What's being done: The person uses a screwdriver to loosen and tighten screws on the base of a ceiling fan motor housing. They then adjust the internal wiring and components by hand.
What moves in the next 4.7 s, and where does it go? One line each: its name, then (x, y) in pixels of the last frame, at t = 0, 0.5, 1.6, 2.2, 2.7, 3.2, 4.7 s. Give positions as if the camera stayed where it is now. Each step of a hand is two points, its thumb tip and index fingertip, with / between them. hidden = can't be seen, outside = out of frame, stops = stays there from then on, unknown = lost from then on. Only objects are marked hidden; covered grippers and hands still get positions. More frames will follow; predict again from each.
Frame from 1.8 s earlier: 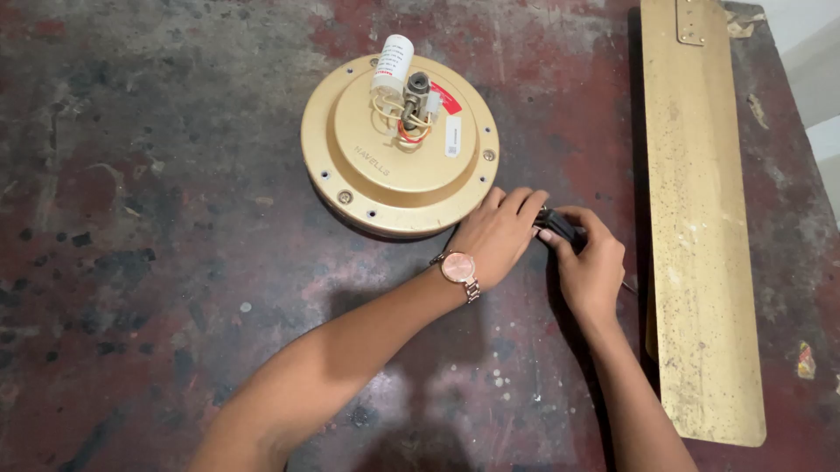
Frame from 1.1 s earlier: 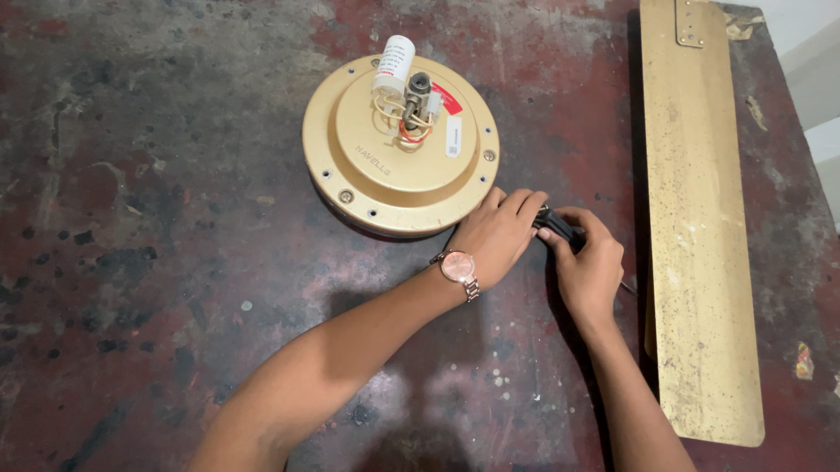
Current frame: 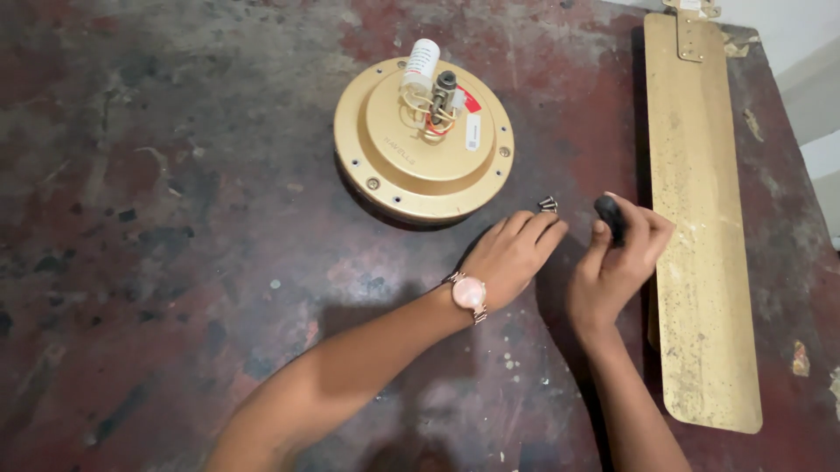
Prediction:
black-handled screwdriver: (612, 220) (561, 177) (464, 167) (465, 173) (463, 174) (473, 163) (490, 178)
round gold fan motor housing: (424, 142) (424, 142) (448, 164) (448, 166) (418, 180) stops
left hand: (533, 255)/(560, 223) (434, 154)/(434, 136) (400, 159)/(404, 142) (398, 150)/(403, 140) (429, 146)/(442, 129) (489, 194)/(463, 145) (487, 197)/(468, 153)
right hand: (603, 217)/(611, 200) (536, 182)/(560, 158) (456, 164)/(474, 137) (451, 171)/(480, 145) (448, 170)/(480, 158) (460, 175)/(477, 153) (478, 194)/(485, 159)

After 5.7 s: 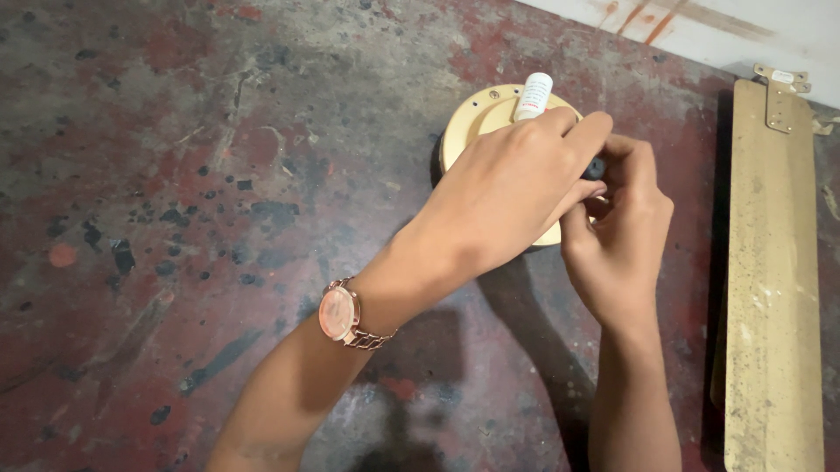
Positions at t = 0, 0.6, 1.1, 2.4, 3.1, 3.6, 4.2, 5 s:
black-handled screwdriver: (589, 172) (573, 167) (586, 178) (576, 184) (575, 195) (574, 187) (560, 167) (571, 183)
round gold fan motor housing: (520, 165) (520, 165) (533, 163) (536, 157) (532, 154) stops
left hand: (588, 186)/(577, 146) (574, 138)/(561, 122) (536, 157)/(509, 103) (539, 173)/(522, 113) (534, 175)/(516, 118) (535, 178)/(522, 117) (537, 171)/(520, 115) (536, 171)/(514, 115)
right hand: (576, 179)/(592, 143) (578, 164)/(584, 144) (599, 179)/(613, 155) (635, 172)/(574, 196) (647, 167)/(594, 203) (629, 141)/(602, 198) (605, 139)/(558, 161) (640, 149)/(577, 192)

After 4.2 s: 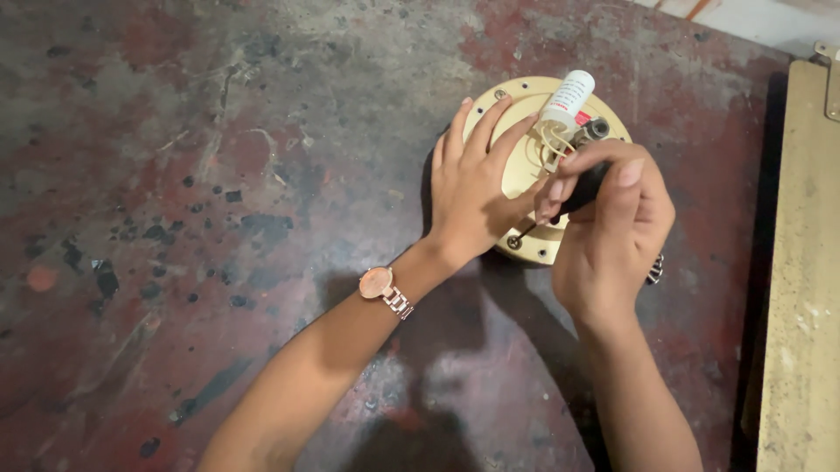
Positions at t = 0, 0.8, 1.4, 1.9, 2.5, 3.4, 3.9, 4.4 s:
black-handled screwdriver: (575, 195) (590, 207) (592, 179) (553, 197) (595, 181) (549, 205) (578, 190) (590, 228)
right hand: (633, 167)/(574, 184) (679, 170)/(597, 216) (663, 114)/(603, 184) (605, 167)/(543, 216) (664, 153)/(604, 158) (593, 191)/(526, 218) (632, 162)/(586, 176) (643, 247)/(627, 209)

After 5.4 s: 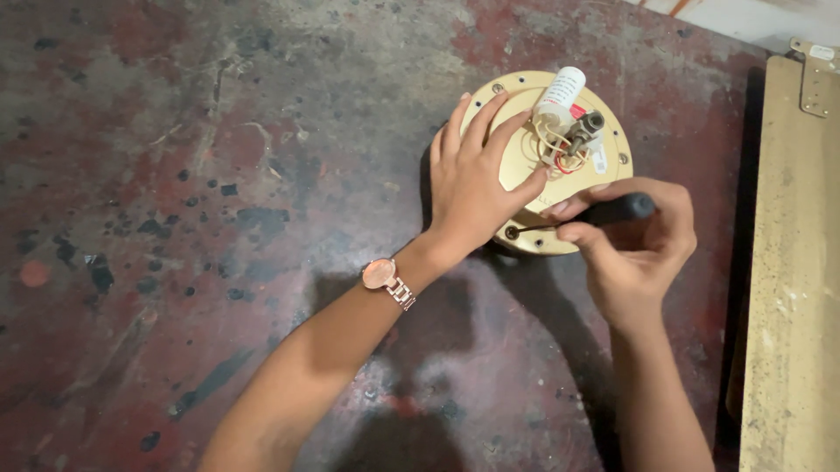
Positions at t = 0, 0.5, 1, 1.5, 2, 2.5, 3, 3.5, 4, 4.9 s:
black-handled screwdriver: (593, 215) (589, 210) (583, 202) (591, 200) (609, 205) (571, 210) (582, 201) (589, 193) (623, 199) (595, 184)
right hand: (565, 215)/(612, 195) (556, 179)/(616, 187) (585, 198)/(600, 151) (574, 196)/(608, 180) (576, 166)/(643, 176) (563, 227)/(577, 189) (578, 200)/(606, 167) (568, 195)/(614, 148) (730, 180)/(653, 187) (654, 116)/(633, 191)

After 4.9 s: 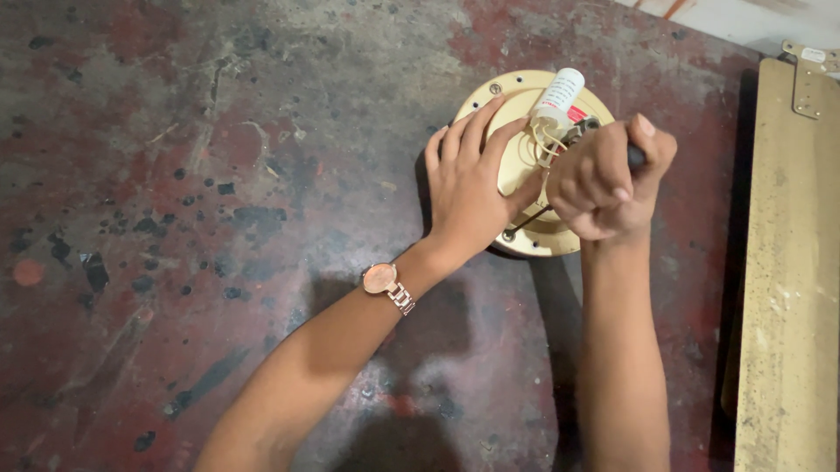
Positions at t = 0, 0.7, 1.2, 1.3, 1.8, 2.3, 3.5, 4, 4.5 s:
black-handled screwdriver: (591, 184) (608, 207) (572, 181) (564, 180) (555, 176) (567, 201) (572, 196) (600, 181) (595, 173)
left hand: (541, 175)/(522, 120) (537, 175)/(524, 123) (542, 178)/(524, 122) (540, 173)/(523, 117) (524, 185)/(521, 122) (530, 172)/(521, 121) stops
right hand: (648, 116)/(628, 190) (699, 156)/(646, 215) (618, 166)/(578, 156) (588, 170)/(575, 151) (589, 165)/(549, 165) (620, 196)/(556, 219) (638, 171)/(564, 186) (666, 154)/(622, 150) (651, 154)/(599, 147)

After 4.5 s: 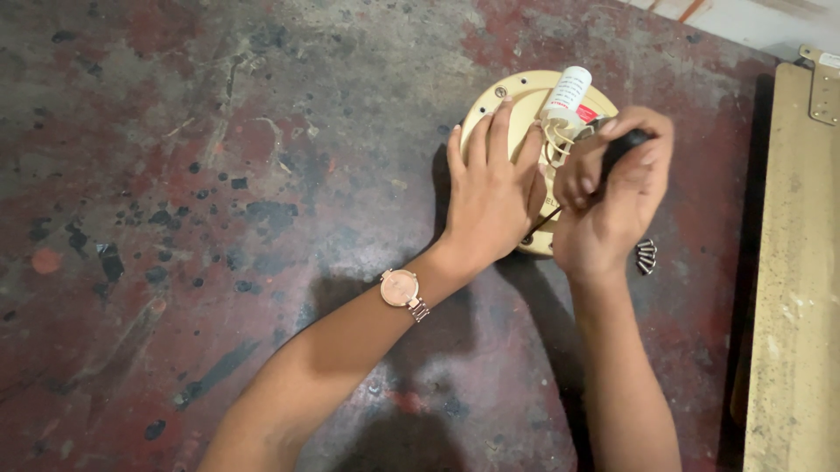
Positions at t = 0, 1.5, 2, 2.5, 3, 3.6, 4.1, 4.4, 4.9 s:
black-handled screwdriver: (601, 170) (620, 189) (599, 203) (553, 206) (509, 231) (571, 204) (596, 180) (553, 208) (594, 208)
right hand: (657, 152)/(605, 146) (697, 156)/(627, 202) (670, 201)/(597, 205) (590, 214)/(531, 205) (524, 244)/(495, 226) (633, 194)/(559, 211) (675, 152)/(588, 206) (606, 184)/(538, 230) (644, 186)/(585, 202)

